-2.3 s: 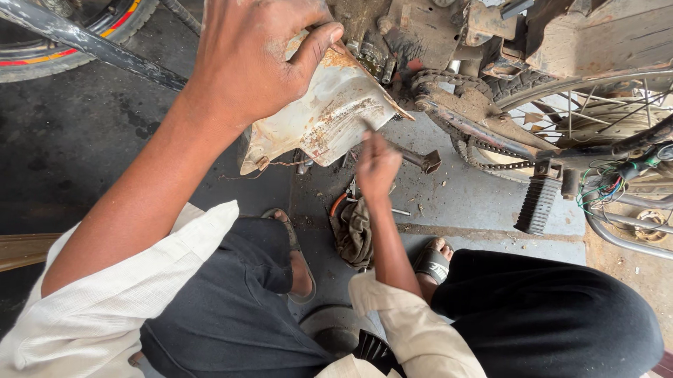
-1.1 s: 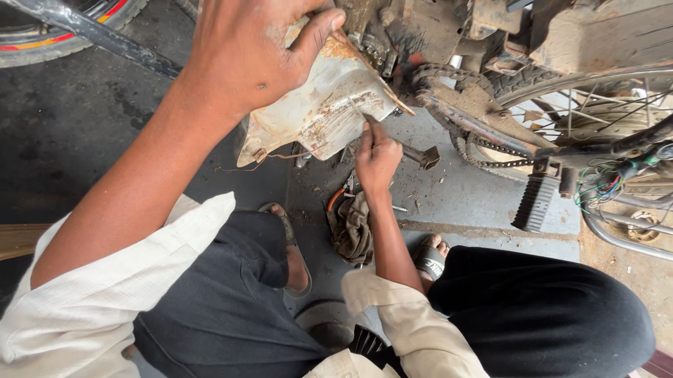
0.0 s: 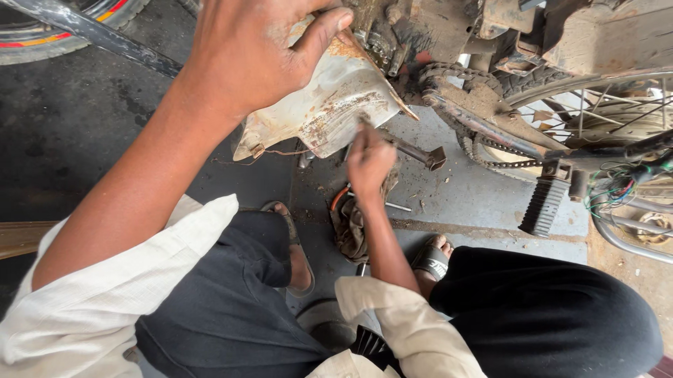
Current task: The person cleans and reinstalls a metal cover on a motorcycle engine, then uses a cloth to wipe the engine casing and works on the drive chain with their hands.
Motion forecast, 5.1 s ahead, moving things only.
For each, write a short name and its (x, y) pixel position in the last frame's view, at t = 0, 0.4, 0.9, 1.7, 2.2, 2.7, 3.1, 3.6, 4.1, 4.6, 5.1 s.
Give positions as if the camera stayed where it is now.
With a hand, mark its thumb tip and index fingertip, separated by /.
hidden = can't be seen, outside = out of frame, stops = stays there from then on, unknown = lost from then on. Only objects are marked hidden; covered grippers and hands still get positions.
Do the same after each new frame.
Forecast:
thin screwdriver: (364, 123) (369, 120) (354, 128) (358, 109) (355, 106) (354, 102) (344, 115) (343, 113) (348, 113) (357, 102) (358, 113)
left hand: (330, 27)/(327, 15) (332, 29)/(328, 17) (330, 23)/(324, 10) (338, 28)/(335, 15) (342, 28)/(337, 21) (344, 30)/(339, 24) (346, 28)/(338, 21) (341, 26)/(334, 18) (347, 24)/(342, 18) (345, 28)/(333, 22) (348, 29)/(336, 15)
right hand: (355, 132)/(351, 122) (358, 132)/(351, 118) (355, 134)/(346, 130) (356, 105)/(355, 107) (351, 104)/(349, 105) (349, 104)/(349, 105) (345, 109)/(342, 110) (348, 110)/(343, 107) (350, 107)/(346, 106) (358, 103)/(351, 105) (364, 110)/(355, 105)

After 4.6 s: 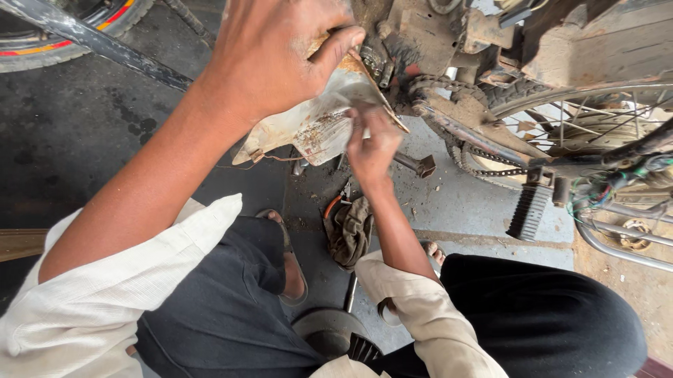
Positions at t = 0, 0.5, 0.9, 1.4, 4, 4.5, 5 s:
rusty white metal cover: (318, 105) (321, 104) (320, 108) (323, 104) hidden hidden (336, 111)
thin screwdriver: (354, 109) (355, 120) (371, 109) (357, 123) (324, 192) (352, 172) (404, 134)
right hand: (355, 111)/(348, 112) (361, 117)/(353, 112) (371, 120)/(365, 112) (363, 121)/(353, 113) (324, 201)/(332, 198) (345, 195)/(342, 192) (399, 130)/(403, 131)

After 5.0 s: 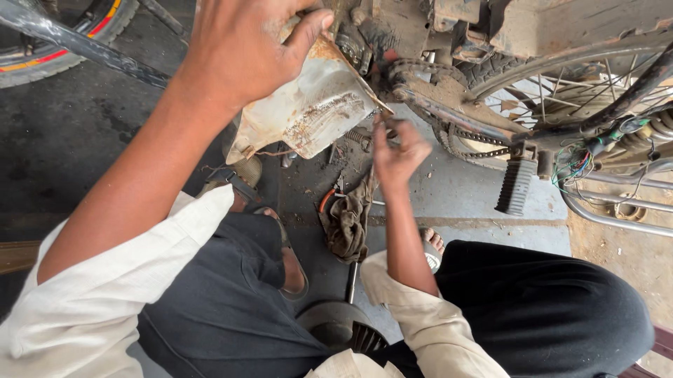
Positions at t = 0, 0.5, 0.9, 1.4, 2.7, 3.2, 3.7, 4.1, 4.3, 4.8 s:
thin screwdriver: (383, 120) (361, 121) (363, 118) (350, 126) (352, 121) (342, 125) (334, 125) (336, 128) (336, 131) (327, 139)
right hand: (378, 116)/(382, 117) (355, 122)/(355, 121) (358, 121)/(353, 112) (348, 129)/(343, 120) (345, 124)/(340, 115) (333, 128)/(332, 124) (336, 120)/(332, 119) (334, 127)/(332, 121) (335, 126)/(334, 121) (333, 127)/(329, 124)

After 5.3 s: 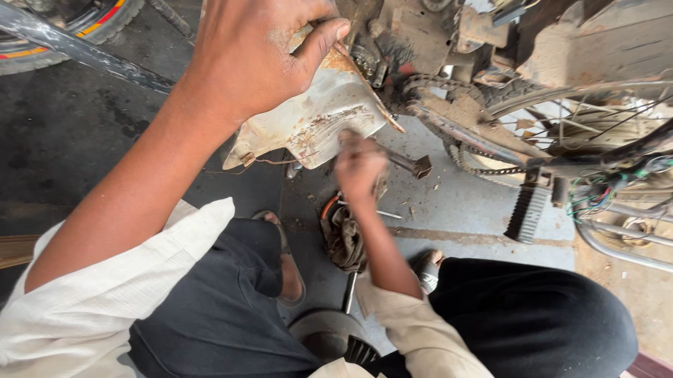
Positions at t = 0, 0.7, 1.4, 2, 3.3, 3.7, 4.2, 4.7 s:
rusty white metal cover: (312, 106) (312, 107) (318, 107) (319, 113) (329, 127) (338, 117) (354, 134) (359, 135)
thin screwdriver: (347, 139) (348, 133) (360, 137) (336, 137) (363, 143) (383, 128) (380, 132) (377, 130)
left hand: (334, 33)/(327, 24) (336, 34)/(326, 27) (336, 35)/(325, 27) (336, 35)/(323, 29) (318, 52)/(320, 42) (315, 71)/(325, 61) (335, 156)/(349, 152) (342, 165)/(352, 150)
right hand: (352, 138)/(352, 134) (348, 131)/(343, 124) (358, 133)/(359, 126) (347, 139)/(345, 135) (361, 131)/(359, 131) (386, 127)/(384, 135) (380, 128)/(377, 133) (385, 131)/(380, 131)

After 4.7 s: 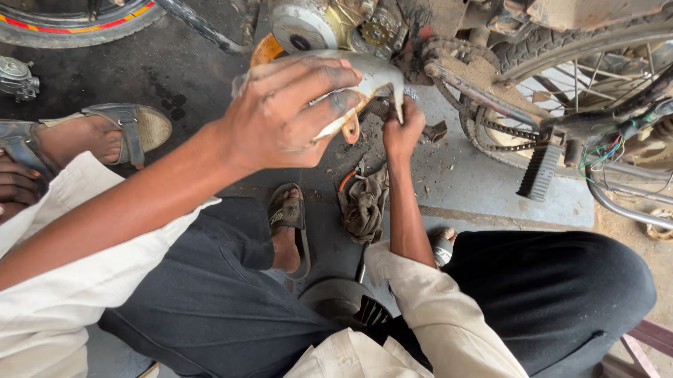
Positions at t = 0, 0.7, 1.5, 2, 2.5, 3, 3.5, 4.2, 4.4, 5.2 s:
rusty white metal cover: (357, 80) (350, 90) (329, 74) (326, 78) (333, 77) (321, 81) (324, 79) (334, 70) (327, 79) (335, 80)
thin screwdriver: (384, 101) (379, 100) (372, 95) (320, 128) (353, 111) (357, 104) (362, 111) (310, 122) (353, 104) (324, 119)
left hand: (340, 114)/(349, 95) (341, 109)/(353, 93) (318, 59)/(317, 34) (340, 13)/outside (338, 7)/outside (338, 4)/outside (337, 5)/outside outside (333, 1)/outside outside
right hand: (393, 101)/(388, 101) (391, 104)/(388, 105) (376, 100)/(379, 105) (334, 126)/(332, 130) (346, 122)/(342, 113) (348, 123)/(340, 121) (349, 124)/(345, 130) (321, 131)/(316, 124) (342, 115)/(338, 111) (318, 122)/(318, 128)

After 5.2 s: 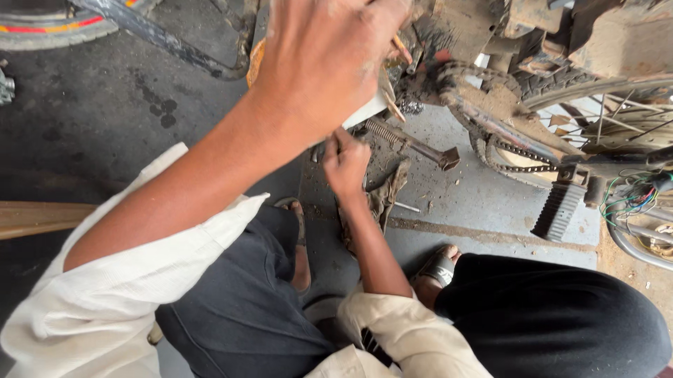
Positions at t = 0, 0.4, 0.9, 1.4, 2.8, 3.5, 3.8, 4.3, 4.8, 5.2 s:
rusty white metal cover: (366, 109) (363, 106) (356, 101) (361, 108) (355, 104) (345, 99) (350, 102) stops
thin screwdriver: (336, 134) (325, 139) (331, 123) (333, 127) (332, 127) (329, 118) (330, 125) (327, 133) (322, 138) (349, 132)
left hand: (362, 21)/(396, 1) (359, 27)/outside (366, 33)/(379, 9) (363, 36)/(374, 17) (360, 28)/(368, 8) (360, 20)/outside (365, 27)/(373, 4) (367, 20)/(373, 9) (373, 33)/(380, 12) (367, 29)/(368, 10)
right hand: (330, 136)/(329, 143) (327, 146)/(325, 145) (331, 136)/(328, 118) (333, 139)/(332, 122) (331, 137)/(328, 122) (331, 134)/(326, 131) (330, 134)/(328, 118) (329, 144)/(327, 129) (328, 140)/(325, 129) (348, 128)/(346, 121)

